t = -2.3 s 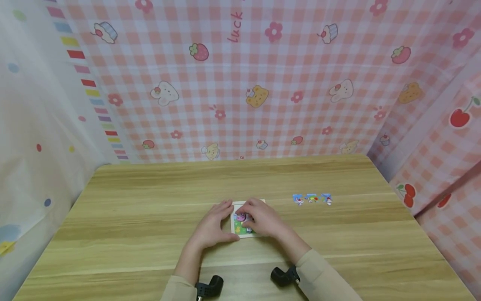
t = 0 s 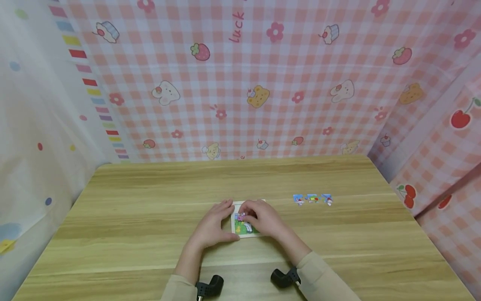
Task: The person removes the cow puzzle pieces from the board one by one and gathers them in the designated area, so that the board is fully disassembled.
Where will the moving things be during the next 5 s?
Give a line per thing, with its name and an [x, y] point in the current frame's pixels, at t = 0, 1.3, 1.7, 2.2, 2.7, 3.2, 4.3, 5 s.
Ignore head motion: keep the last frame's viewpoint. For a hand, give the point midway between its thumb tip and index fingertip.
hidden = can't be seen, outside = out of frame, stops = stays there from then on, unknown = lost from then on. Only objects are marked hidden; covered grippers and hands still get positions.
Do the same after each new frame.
pink cow-face puzzle piece: [241, 217] [268, 216] [291, 216] [305, 211] stops
right hand: [240, 213] [265, 214] [287, 212] [299, 207] [299, 206] [299, 205] [301, 203] [262, 213]

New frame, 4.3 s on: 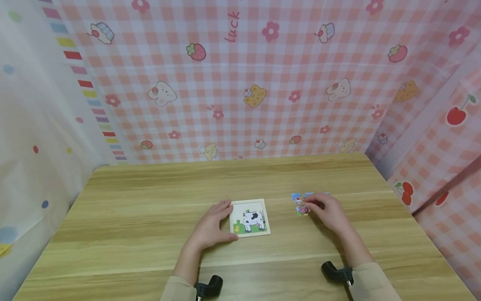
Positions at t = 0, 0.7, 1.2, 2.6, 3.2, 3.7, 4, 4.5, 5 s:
right hand: [300, 202] [260, 212] [250, 213] [245, 216] [245, 216] [245, 216] [245, 216] [245, 213] [245, 211]

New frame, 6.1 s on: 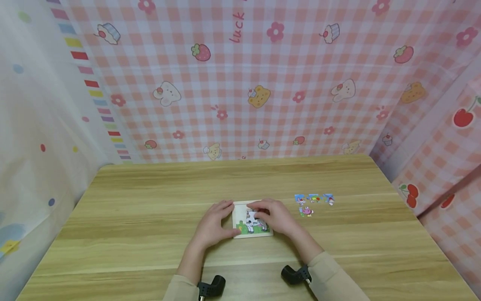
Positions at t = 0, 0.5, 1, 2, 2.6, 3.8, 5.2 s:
white cow-body puzzle piece: [253, 215] [269, 213] [305, 212] [322, 213] stops
right hand: [249, 208] [265, 203] [302, 202] [318, 203] [318, 203] [276, 213] [257, 216]

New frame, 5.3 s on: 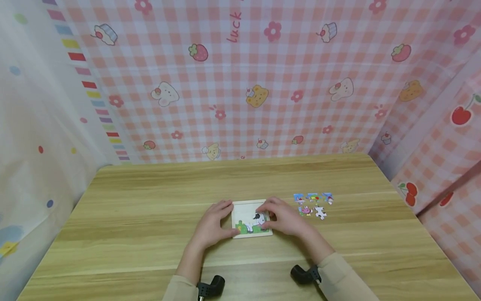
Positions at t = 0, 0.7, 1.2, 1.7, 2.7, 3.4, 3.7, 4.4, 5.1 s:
black-spotted cow-rump puzzle piece: [260, 217] [260, 216] [260, 216] [260, 216] [260, 216] [260, 217] [260, 217] [262, 214] [295, 209]
right hand: [256, 216] [256, 216] [256, 215] [256, 215] [256, 212] [260, 213] [259, 214] [260, 212] [291, 205]

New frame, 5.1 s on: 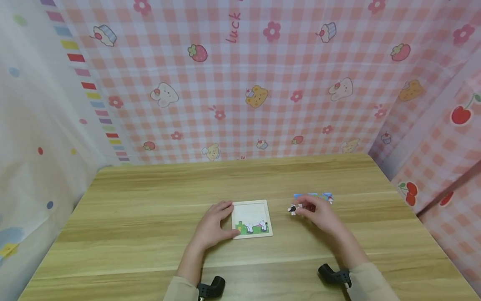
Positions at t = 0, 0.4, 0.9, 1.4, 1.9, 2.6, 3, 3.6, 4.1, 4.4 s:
black-spotted cow-rump puzzle piece: [295, 209] [321, 207] [337, 208] [336, 209] stops
right hand: [291, 205] [315, 203] [330, 204] [330, 205] [329, 206] [328, 200] [301, 205] [271, 214] [249, 221] [243, 223]

